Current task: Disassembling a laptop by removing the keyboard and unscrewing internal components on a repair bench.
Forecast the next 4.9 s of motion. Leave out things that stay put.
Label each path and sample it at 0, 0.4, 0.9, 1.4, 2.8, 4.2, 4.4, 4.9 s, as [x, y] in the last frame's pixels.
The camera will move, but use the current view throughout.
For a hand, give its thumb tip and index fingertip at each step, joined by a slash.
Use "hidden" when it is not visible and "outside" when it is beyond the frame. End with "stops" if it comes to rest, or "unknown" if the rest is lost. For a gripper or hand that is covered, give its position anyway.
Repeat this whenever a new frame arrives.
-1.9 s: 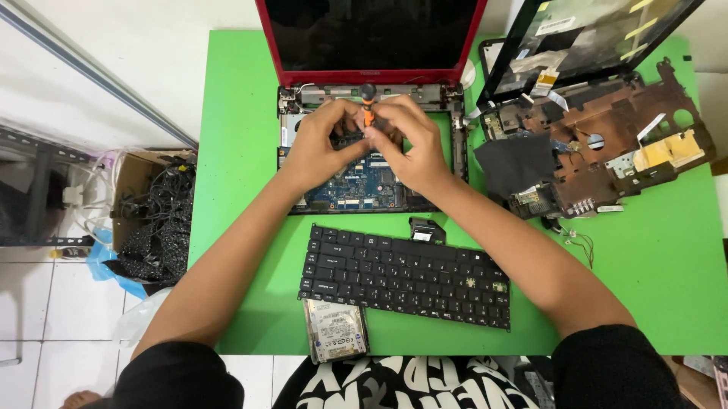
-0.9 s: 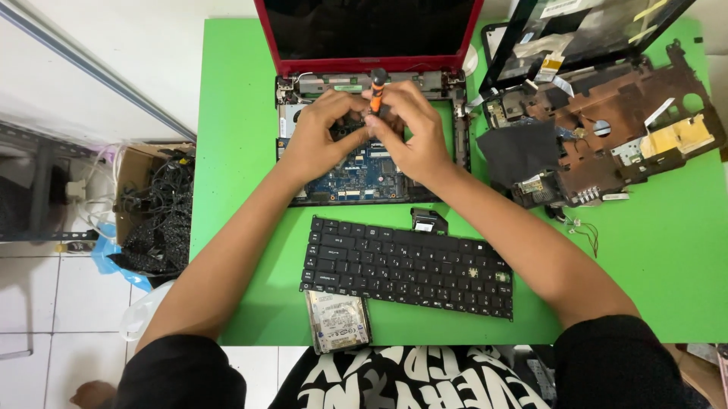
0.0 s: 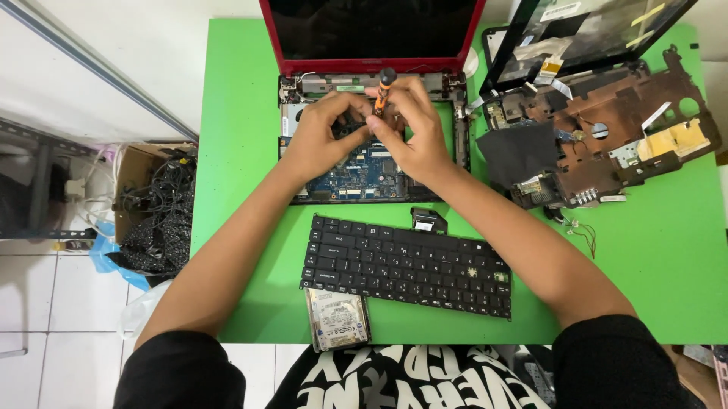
right hand: [373, 116]/[369, 90] [379, 110]/[368, 90] [380, 110]/[373, 89] [378, 112]/[373, 91] [375, 111]/[369, 93] [372, 115]/[377, 111] stops

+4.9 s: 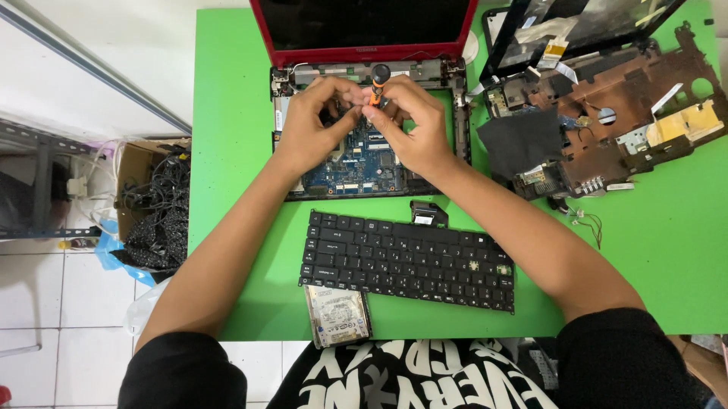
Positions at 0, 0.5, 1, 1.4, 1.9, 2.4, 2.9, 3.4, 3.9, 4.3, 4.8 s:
right hand: [365, 109]/[370, 104] [367, 106]/[369, 93] [365, 108]/[359, 82] [369, 108]/[369, 89] [371, 105]/[371, 93] [363, 112]/[368, 91] [366, 109]/[371, 92] [368, 107]/[370, 91] [367, 110]/[370, 98] [370, 108]/[368, 92] [368, 107]/[363, 89]

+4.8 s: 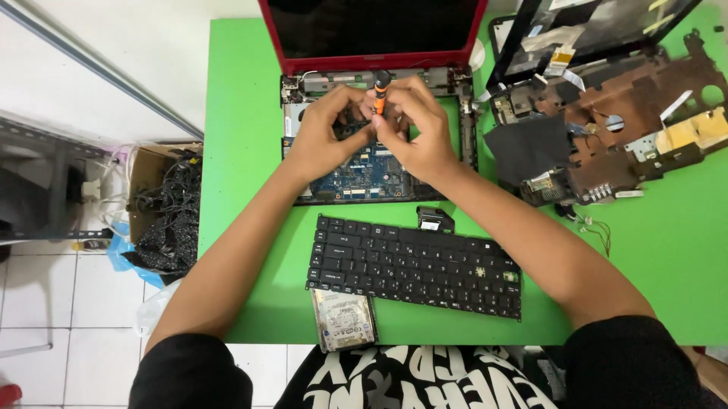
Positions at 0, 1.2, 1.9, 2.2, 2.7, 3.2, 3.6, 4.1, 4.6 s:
orange and black precision screwdriver: [380, 102] [382, 100] [377, 102] [375, 100] [373, 100] [375, 98] [364, 105] [366, 105] [372, 112]
right hand: [375, 114]/[371, 96] [379, 114]/[374, 100] [374, 115]/[377, 100] [375, 115]/[376, 101] [377, 117]/[376, 90] [377, 115]/[376, 91] [375, 118]/[375, 98] [374, 119]/[375, 104] [373, 124]/[378, 109]

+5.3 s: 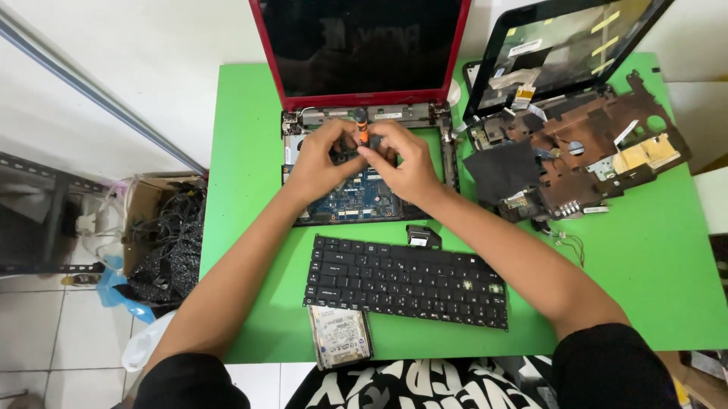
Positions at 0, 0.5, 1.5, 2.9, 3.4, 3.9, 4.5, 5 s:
orange and black precision screwdriver: [363, 134] [368, 131] [368, 125] [362, 123] [355, 119] [359, 121] [360, 131] [361, 123]
left hand: [371, 158]/[361, 137] [369, 154]/[367, 127] [364, 151]/[363, 131] [363, 152]/[359, 130] [353, 148]/[344, 125] [358, 155]/[356, 133] stops

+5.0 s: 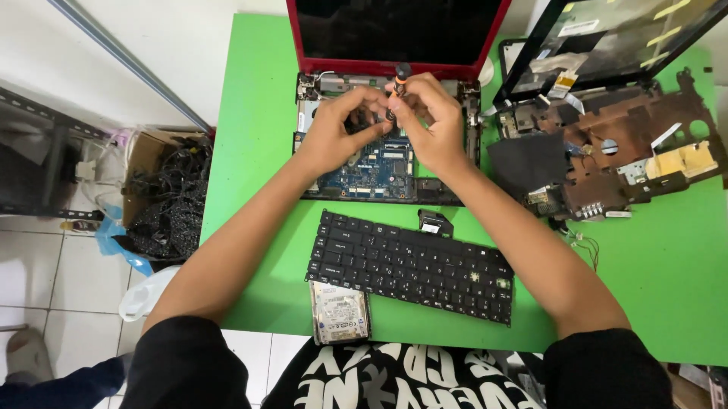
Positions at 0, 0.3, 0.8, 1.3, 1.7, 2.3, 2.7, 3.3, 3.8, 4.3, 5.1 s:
orange and black precision screwdriver: [398, 91] [398, 96] [393, 106] [399, 98] [395, 100] [398, 96] [391, 106] [396, 101] [397, 98] [417, 89] [431, 70]
left hand: [391, 128]/[390, 105] [392, 128]/[389, 109] [392, 129]/[384, 120] [389, 127]/[389, 109] [388, 128]/[389, 112] [391, 129]/[390, 113] [391, 132]/[389, 105] [393, 127]/[390, 114] [391, 128]/[390, 113] [386, 125]/[389, 107] [365, 113]/[379, 98]
right hand: [396, 98]/[392, 91] [393, 102]/[390, 93] [382, 115]/[383, 109] [390, 109]/[394, 93] [388, 112]/[396, 101] [395, 110]/[391, 92] [388, 116]/[384, 99] [393, 113]/[386, 95] [396, 111]/[389, 94] [408, 99]/[403, 91] [423, 84]/[418, 73]

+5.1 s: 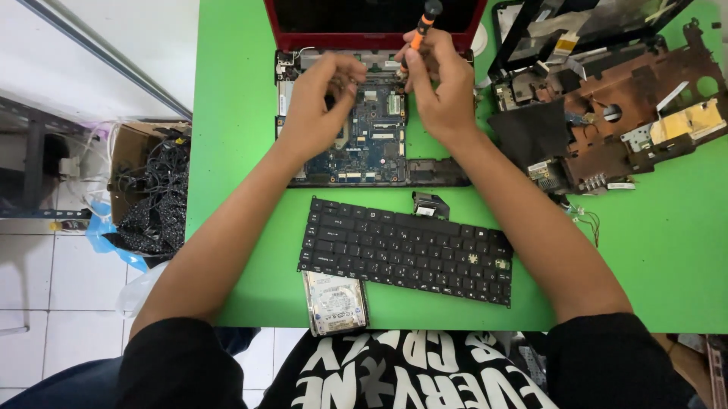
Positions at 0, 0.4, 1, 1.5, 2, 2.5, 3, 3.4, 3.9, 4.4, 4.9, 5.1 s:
orange and black precision screwdriver: [419, 36] [419, 39] [397, 41] [402, 40] [399, 41] [387, 41] [386, 46] [381, 47] [381, 51] stops
left hand: [350, 89]/[364, 71] [345, 81]/[355, 65] [351, 84]/[360, 71] [353, 83]/[360, 73] [354, 83]/[362, 75] [361, 93]/[366, 76] [364, 95]/[369, 74] stops
right hand: [411, 52]/[404, 41] [411, 54]/[404, 41] [389, 56]/[384, 42] [395, 54]/[388, 42] [391, 56]/[383, 46] [382, 59]/[375, 47] [382, 59]/[374, 44] [378, 61]/[372, 41] [376, 61]/[372, 42] [377, 65]/[372, 44] stops

